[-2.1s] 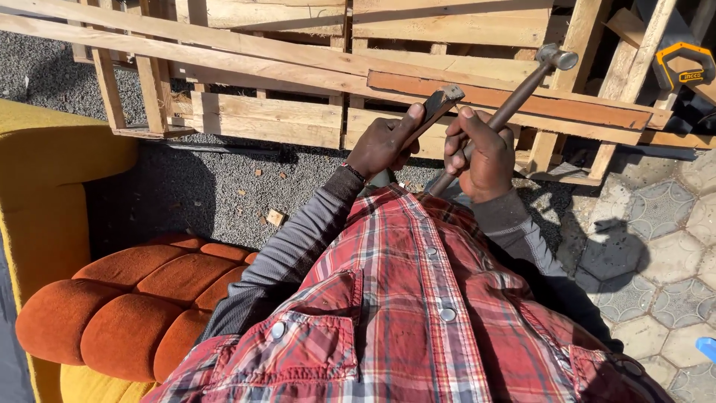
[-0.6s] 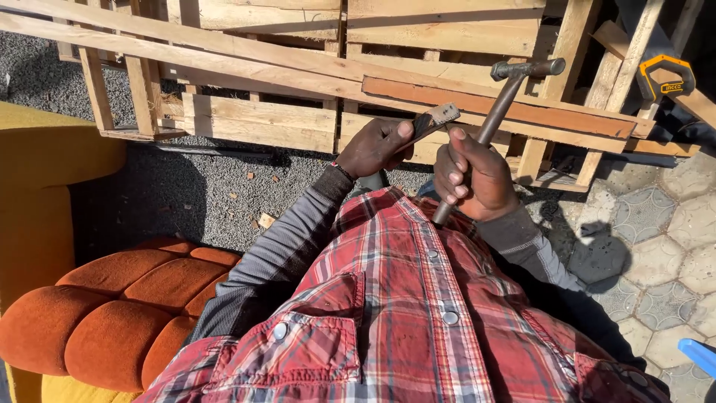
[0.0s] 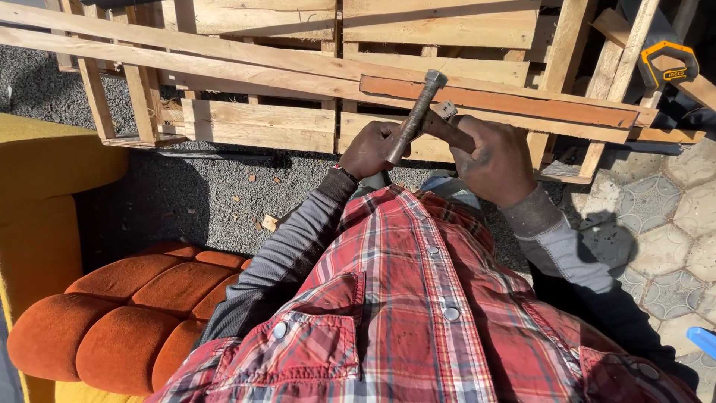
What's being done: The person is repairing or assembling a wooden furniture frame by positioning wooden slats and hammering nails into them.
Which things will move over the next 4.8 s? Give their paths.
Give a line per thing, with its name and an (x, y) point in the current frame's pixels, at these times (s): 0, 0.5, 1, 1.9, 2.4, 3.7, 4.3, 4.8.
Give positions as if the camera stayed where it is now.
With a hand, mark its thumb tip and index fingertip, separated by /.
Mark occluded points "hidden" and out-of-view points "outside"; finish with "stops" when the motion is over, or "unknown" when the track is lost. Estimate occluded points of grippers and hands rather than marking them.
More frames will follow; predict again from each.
metal hammer: (439, 127) (501, 107) (569, 141) (599, 113) (655, 104) stops
dark-edged wooden slat: (416, 125) (387, 119) (391, 134) (500, 116) (527, 95) (469, 155) (469, 163) (465, 164)
bent nail: hidden (425, 128) (425, 128) (425, 128) hidden hidden (529, 99) (529, 99)
left hand: (415, 127)/(405, 154) (380, 117)/(387, 150) (387, 134)/(395, 160) (507, 85)/(498, 138) (546, 71)/(517, 126) (505, 99)/(482, 149) stops
right hand: (453, 133)/(447, 141) (470, 127)/(462, 126) (554, 138)/(553, 144) (542, 106)/(528, 117) (565, 65)/(540, 96) (527, 96)/(528, 123) (521, 106)/(534, 125) (527, 108)/(534, 129)

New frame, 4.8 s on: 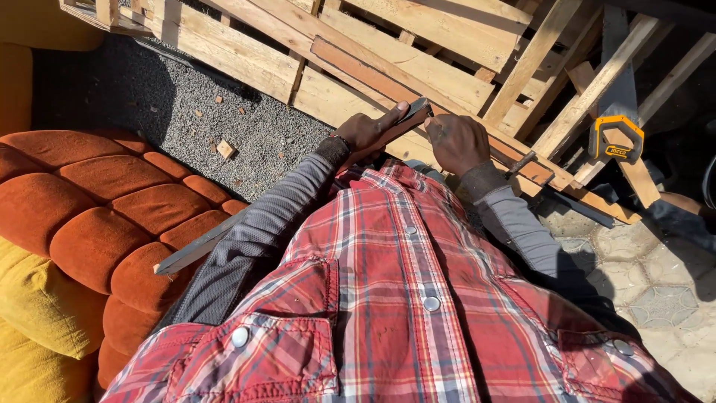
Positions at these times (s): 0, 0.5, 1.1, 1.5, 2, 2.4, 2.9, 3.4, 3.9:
dark-edged wooden slat: (360, 152) (364, 152) (364, 150) (366, 147) (372, 127) (387, 110) (386, 94) (351, 110) (426, 74)
bent nail: (432, 113) (433, 113) (432, 114) (433, 110) (430, 105) (427, 101) (424, 96) hidden hidden
left hand: (405, 106)/(385, 146) (405, 106)/(384, 143) (405, 107)/(383, 145) (403, 101)/(381, 141) (397, 89)/(376, 133) (399, 83)/(377, 128) (375, 103)/(389, 89) (349, 94)/(364, 56) (457, 20)/(440, 70)
right hand: (431, 121)/(434, 145) (432, 122)/(426, 141) (434, 118)/(416, 130) (431, 118)/(436, 115) (419, 98)/(410, 101) (425, 94)/(421, 94) (423, 87)/(422, 93) (449, 107)/(448, 106) (352, 129)/(368, 133)

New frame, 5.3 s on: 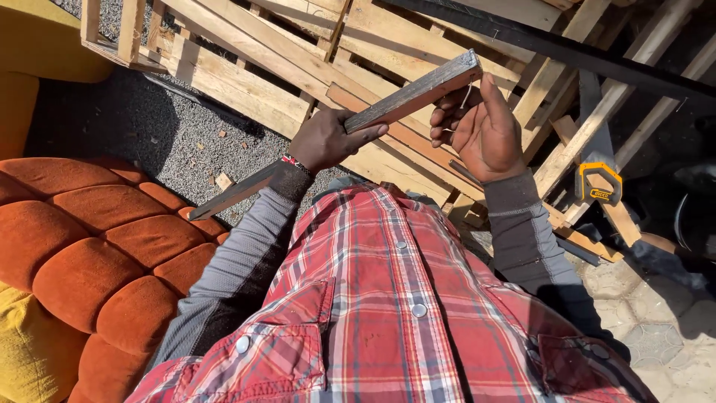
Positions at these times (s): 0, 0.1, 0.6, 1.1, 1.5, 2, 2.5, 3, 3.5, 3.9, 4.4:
dark-edged wooden slat: (364, 122) (365, 130) (377, 163) (381, 163) (399, 147) (398, 150) (398, 147) (397, 151) (394, 153) (414, 129) (435, 98)
bent nail: (464, 97) (460, 98) (456, 128) (460, 123) (464, 120) (468, 116) (464, 119) (462, 119) (459, 121) (450, 131) hidden
left hand: (384, 130)/(360, 146) (383, 140)/(362, 154) (388, 170)/(361, 190) (389, 177)/(384, 167) (416, 151)/(392, 165) (412, 152)/(390, 167) (410, 150)/(388, 170) (413, 152)/(390, 172) (407, 152)/(386, 172) (434, 136)/(410, 146) (445, 110)/(447, 93)
right hand: (490, 80)/(443, 103) (476, 93)/(450, 108) (452, 137)/(449, 139) (456, 130)/(444, 133) (473, 118)/(471, 117) (470, 118)/(465, 121) (467, 125)/(457, 120) (467, 128)/(457, 127) (458, 128)/(445, 123) (459, 126)/(442, 125) (464, 107)/(453, 101)

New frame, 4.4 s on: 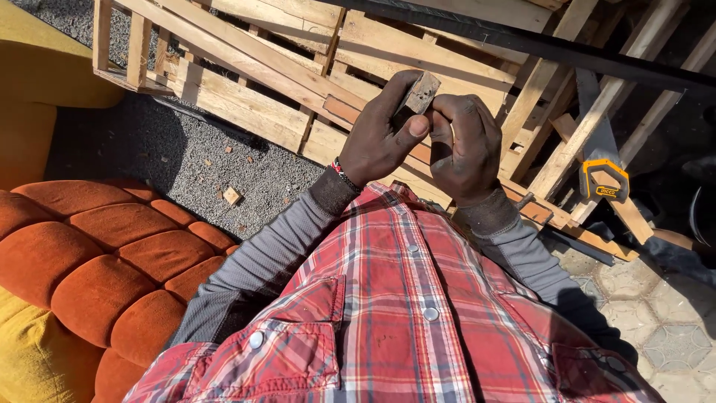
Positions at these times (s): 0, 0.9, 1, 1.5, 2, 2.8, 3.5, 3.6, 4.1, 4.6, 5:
dark-edged wooden slat: (416, 100) (369, 111) (372, 115) (359, 107) (359, 78) (386, 74) (382, 61) (382, 61) (384, 65) (379, 68) (372, 67)
bent nail: hidden hidden hidden (390, 110) hidden hidden (396, 72) (396, 74) (398, 77) (394, 81) (387, 80)
left hand: (425, 111)/(430, 94) (333, 81)/(386, 97) (333, 89)/(392, 99) (329, 86)/(375, 99) (332, 59)/(368, 73) (359, 46)/(397, 69) (354, 26)/(392, 56) (357, 28)/(394, 58) (359, 32)/(394, 63) (351, 34)/(392, 63) (347, 30)/(387, 61)
right hand: (444, 107)/(433, 102) (410, 116)/(398, 141) (411, 120)/(406, 145) (394, 116)/(386, 133) (372, 82)/(375, 78) (399, 89)/(405, 95) (399, 80)/(399, 77) (401, 88)/(402, 83) (402, 88)/(405, 87) (399, 93)/(400, 91) (395, 86)/(396, 86)

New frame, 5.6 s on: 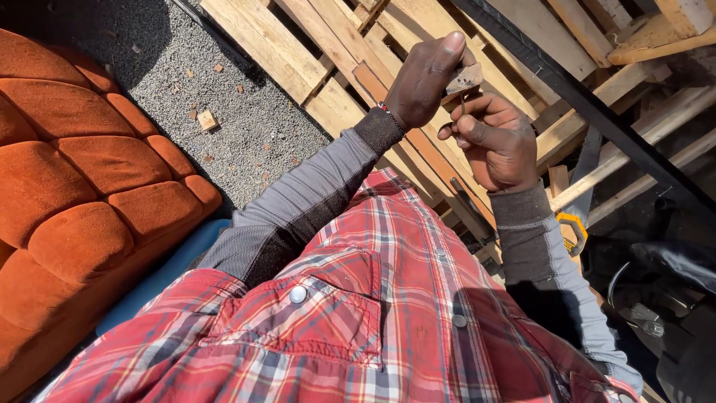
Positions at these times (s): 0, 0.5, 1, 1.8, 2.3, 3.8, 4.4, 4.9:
dark-edged wooden slat: (461, 84) (459, 85) (460, 81) (445, 76) (448, 71) (446, 54) (445, 57) (451, 59)
bent nail: (463, 105) (460, 106) (461, 101) (448, 95) (453, 92) (453, 80) (448, 81) (458, 79)
left hand: (457, 37)/(469, 79) (458, 37)/(472, 79) (459, 40)/(472, 86) (443, 33)/(460, 79) (442, 32)/(462, 73) (435, 13)/(449, 55) (435, 13)/(454, 59) (446, 19)/(456, 61)
right hand: (460, 119)/(459, 113) (462, 115)/(460, 111) (462, 119)/(460, 113) (449, 115)/(446, 108) (457, 103)/(454, 102) (446, 100)/(442, 84) (442, 102)/(439, 90) (463, 92)/(461, 83)

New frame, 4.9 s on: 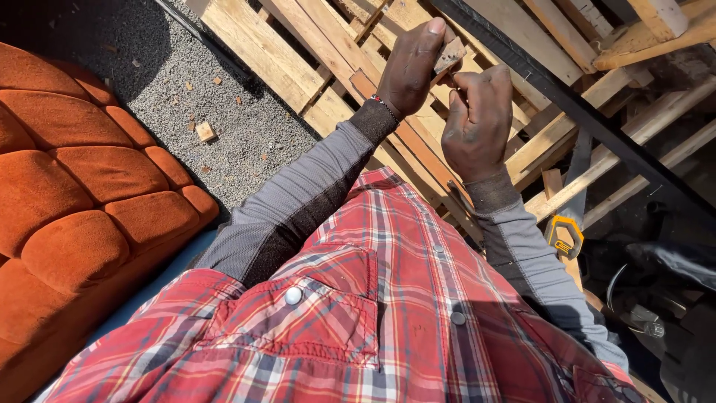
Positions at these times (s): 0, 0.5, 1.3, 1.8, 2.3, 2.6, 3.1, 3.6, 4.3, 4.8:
dark-edged wooden slat: (446, 60) (447, 63) (447, 66) (443, 62) (436, 63) (432, 71) (432, 78) (431, 60) (408, 61) (421, 22)
bent nail: (453, 81) (448, 88) (452, 86) (447, 77) (442, 86) (439, 92) (441, 85) (444, 78) (424, 59) (430, 34)
left hand: (440, 22)/(451, 64) (439, 24)/(454, 67) (442, 25)/(458, 65) (434, 27)/(451, 63) (429, 26)/(448, 63) (430, 28)/(446, 73) (440, 35)/(448, 77) (437, 38)/(442, 38) (400, 3)/(428, 45) outside/(426, 23)
right hand: (458, 93)/(456, 84) (449, 105)/(438, 96) (458, 98)/(454, 86) (455, 95)/(452, 80) (449, 95)/(445, 84) (448, 86)/(437, 130) (438, 91)/(467, 132) (457, 91)/(448, 99) (433, 68)/(436, 62) (437, 34)/(436, 35)

